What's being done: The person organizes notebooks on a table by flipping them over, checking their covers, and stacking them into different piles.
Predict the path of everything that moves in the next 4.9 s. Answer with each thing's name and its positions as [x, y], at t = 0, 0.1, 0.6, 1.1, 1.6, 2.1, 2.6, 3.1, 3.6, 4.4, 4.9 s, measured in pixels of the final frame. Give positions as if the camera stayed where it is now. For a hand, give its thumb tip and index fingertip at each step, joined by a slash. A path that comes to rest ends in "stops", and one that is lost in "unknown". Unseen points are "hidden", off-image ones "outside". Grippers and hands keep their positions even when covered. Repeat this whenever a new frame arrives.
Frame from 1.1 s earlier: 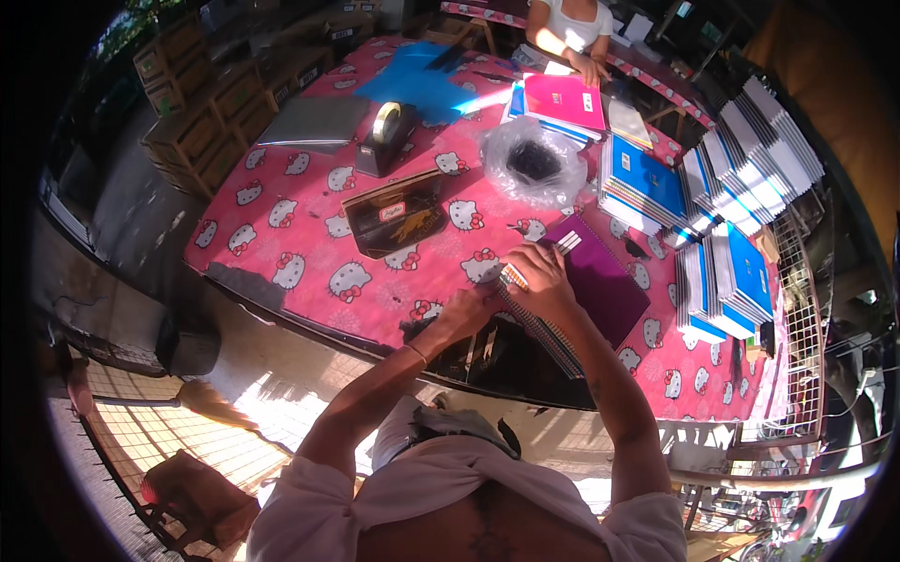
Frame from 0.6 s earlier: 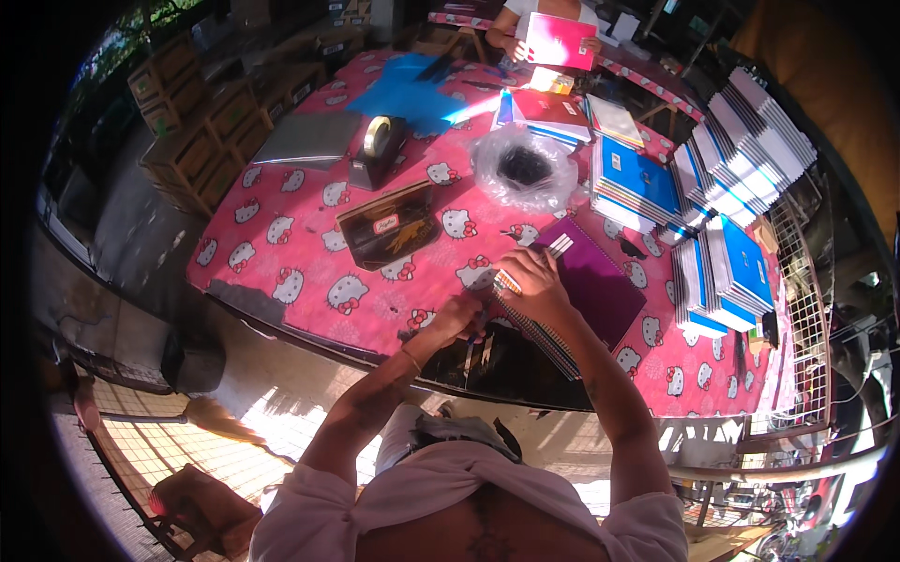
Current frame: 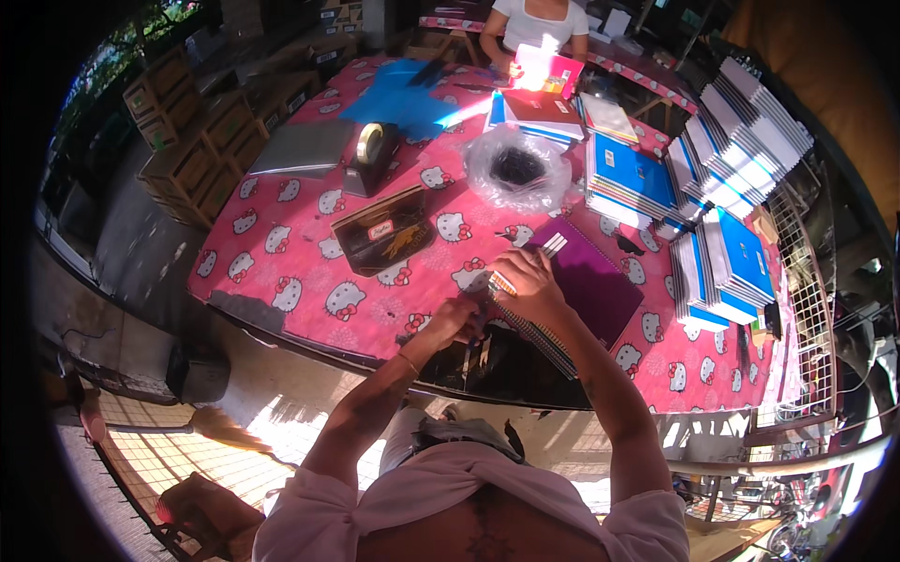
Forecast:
stack of purple-and-blue spiral notebooks: [572, 287] [572, 286] [569, 285] [571, 289] [579, 292] [567, 286] [573, 279] [600, 276] [599, 286] [698, 277] [762, 242]
blue-handled pliers: [474, 318] [473, 317] [473, 314] [429, 294] stops
left hand: [474, 304]/[479, 314] [474, 304]/[479, 314] [486, 310]/[482, 299] [537, 346]/[576, 312] [546, 341]/[589, 327] [556, 336]/[592, 328] [551, 327]/[593, 311] [571, 241]/[586, 199] [561, 274]/[574, 246] [654, 281]/[661, 263] [757, 239]/[737, 216]
right hand: [502, 295]/[494, 267] [502, 295]/[494, 267] [503, 291]/[497, 261] [592, 260]/[596, 258] [593, 260]/[598, 261] [588, 259]/[594, 263] [590, 261]/[600, 262] [689, 319]/[662, 279] [626, 319]/[655, 305] [738, 282]/[732, 273] [785, 243]/[773, 255]

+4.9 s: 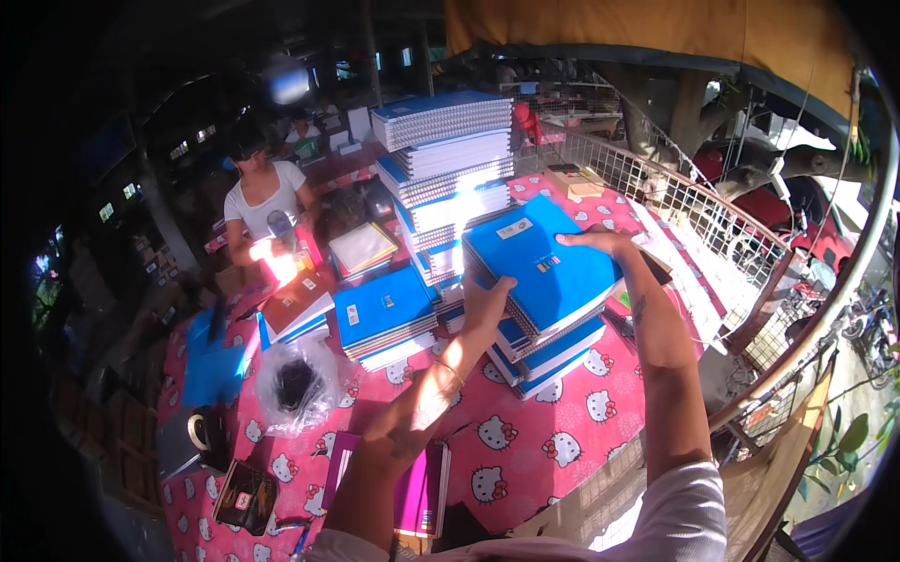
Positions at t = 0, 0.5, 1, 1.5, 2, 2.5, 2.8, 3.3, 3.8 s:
stack of purple-and-blue spiral notebooks: [543, 263] [535, 283] stops
stack of purple-and-blue spiral notebooks: [394, 485] [394, 485] [403, 481] [378, 530] [373, 517] [372, 528] [382, 524] [502, 250] [548, 253]
left hand: [522, 277]/[493, 269] [428, 485]/[411, 444] outside/[437, 552] outside/[380, 551] [344, 517]/[338, 486] [378, 557]/[355, 490] [370, 535]/[355, 489] [415, 248]/[412, 245] [496, 235]/[483, 265]
right hand: [566, 239]/[577, 249] [482, 380]/[471, 346] [396, 462]/[403, 438] [421, 478]/[419, 483] [417, 527]/[440, 478] [400, 533]/[418, 487] [407, 534]/[418, 484] [612, 292]/[594, 264] [598, 234]/[594, 241]

